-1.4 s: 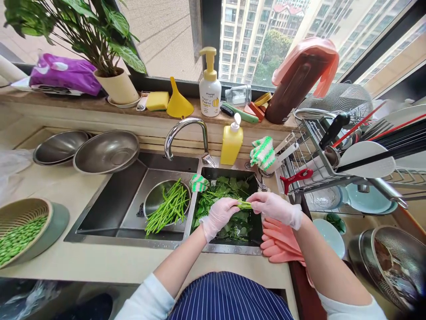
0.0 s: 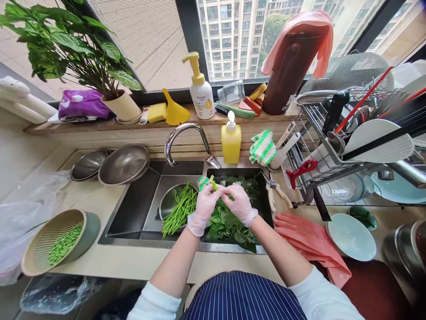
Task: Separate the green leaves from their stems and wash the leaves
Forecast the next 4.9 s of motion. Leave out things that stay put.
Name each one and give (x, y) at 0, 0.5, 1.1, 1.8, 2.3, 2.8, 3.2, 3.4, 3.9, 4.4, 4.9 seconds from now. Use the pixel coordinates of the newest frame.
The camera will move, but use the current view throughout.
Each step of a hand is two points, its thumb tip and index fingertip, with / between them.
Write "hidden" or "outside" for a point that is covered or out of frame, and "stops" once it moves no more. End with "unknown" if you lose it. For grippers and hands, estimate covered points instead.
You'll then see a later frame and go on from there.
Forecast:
long green vegetable stalk: (218, 188) (213, 194) (209, 191) (213, 197) (212, 196) (201, 197) (197, 200) (195, 198) (198, 201) (199, 204) (207, 215)
left hand: (225, 189)/(224, 187) (218, 186)/(216, 187) (224, 194)/(223, 195) (216, 195)/(212, 188) (222, 197)/(221, 199) (210, 194)/(209, 197) (208, 197)/(207, 201) (203, 195)/(202, 198) (207, 197)/(207, 200) (208, 200)/(207, 201) (215, 211)/(215, 212)
right hand: (223, 194)/(219, 194) (226, 194)/(225, 194) (226, 198)/(221, 199) (228, 205)/(225, 207) (237, 192)/(235, 196) (223, 212)/(224, 214) (247, 193)/(244, 197) (245, 194)/(244, 195) (230, 206)/(230, 211) (229, 208)/(226, 212) unknown

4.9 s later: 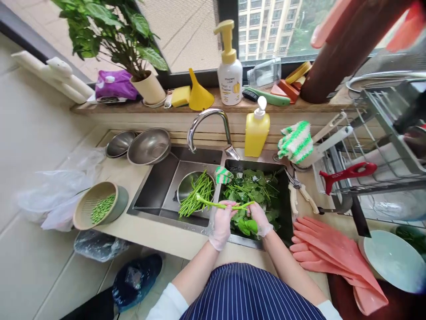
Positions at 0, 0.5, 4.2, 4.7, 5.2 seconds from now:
long green vegetable stalk: (223, 206) (186, 175) hidden hidden hidden
steel bowl of green stems: (195, 190) (195, 190) hidden hidden (111, 139)
shallow steel bowl: (149, 146) (149, 146) (151, 149) (190, 185) (194, 189)
left hand: (232, 204)/(232, 204) (189, 190)/(186, 183) unknown

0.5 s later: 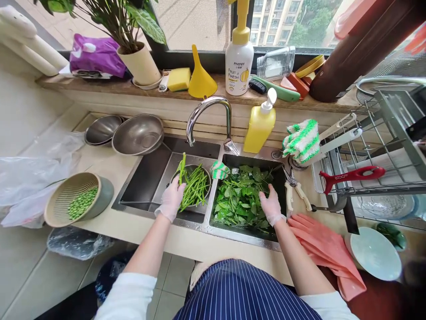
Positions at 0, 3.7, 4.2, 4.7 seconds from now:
steel bowl of green stems: (192, 185) hidden hidden (92, 123)
shallow steel bowl: (138, 134) (140, 137) (184, 179) (188, 183)
right hand: (261, 193)/(270, 186) (143, 148)/(155, 153) (190, 191)/(192, 189) (192, 203)/(196, 198)

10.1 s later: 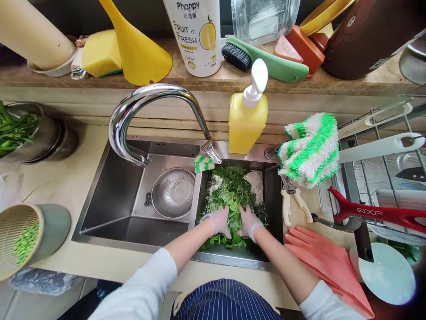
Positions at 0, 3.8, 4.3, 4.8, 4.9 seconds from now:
bunch of green leaves: hidden (238, 214) (235, 221) stops
left hand: (228, 235)/(229, 209) (231, 215)/(233, 208) (219, 226)/(231, 210) unknown
right hand: (239, 236)/(238, 206) (248, 207)/(246, 196) (248, 225)/(239, 204) (240, 231)/(238, 213) (239, 230)/(237, 217)

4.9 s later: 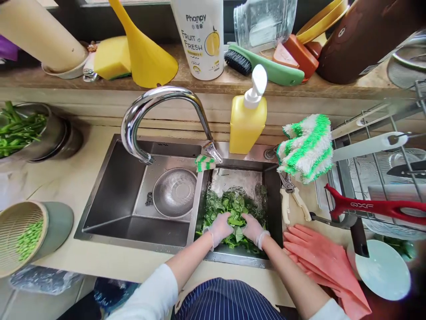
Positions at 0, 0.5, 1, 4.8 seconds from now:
bunch of green leaves: (236, 221) (247, 214) (252, 219) (174, 194)
left hand: (232, 231)/(235, 220) (241, 234)/(248, 225) (246, 236)/(248, 226) (228, 202)/(227, 185)
right hand: (240, 229)/(237, 216) (261, 230)/(253, 212) (259, 228)/(253, 213) (242, 198)/(245, 178)

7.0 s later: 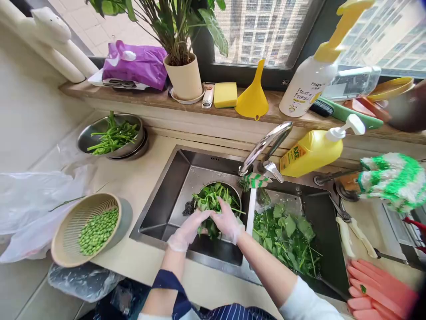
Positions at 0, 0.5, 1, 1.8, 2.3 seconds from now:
bunch of green leaves: (213, 204) (217, 199) (223, 206) stops
bunch of green leaves: (285, 238) (285, 238) (285, 238) (282, 243) (276, 250)
right hand: (213, 212)/(219, 199) (214, 209)/(220, 196) (246, 223)/(240, 216) (271, 223)/(268, 212) (276, 251)/(274, 235)

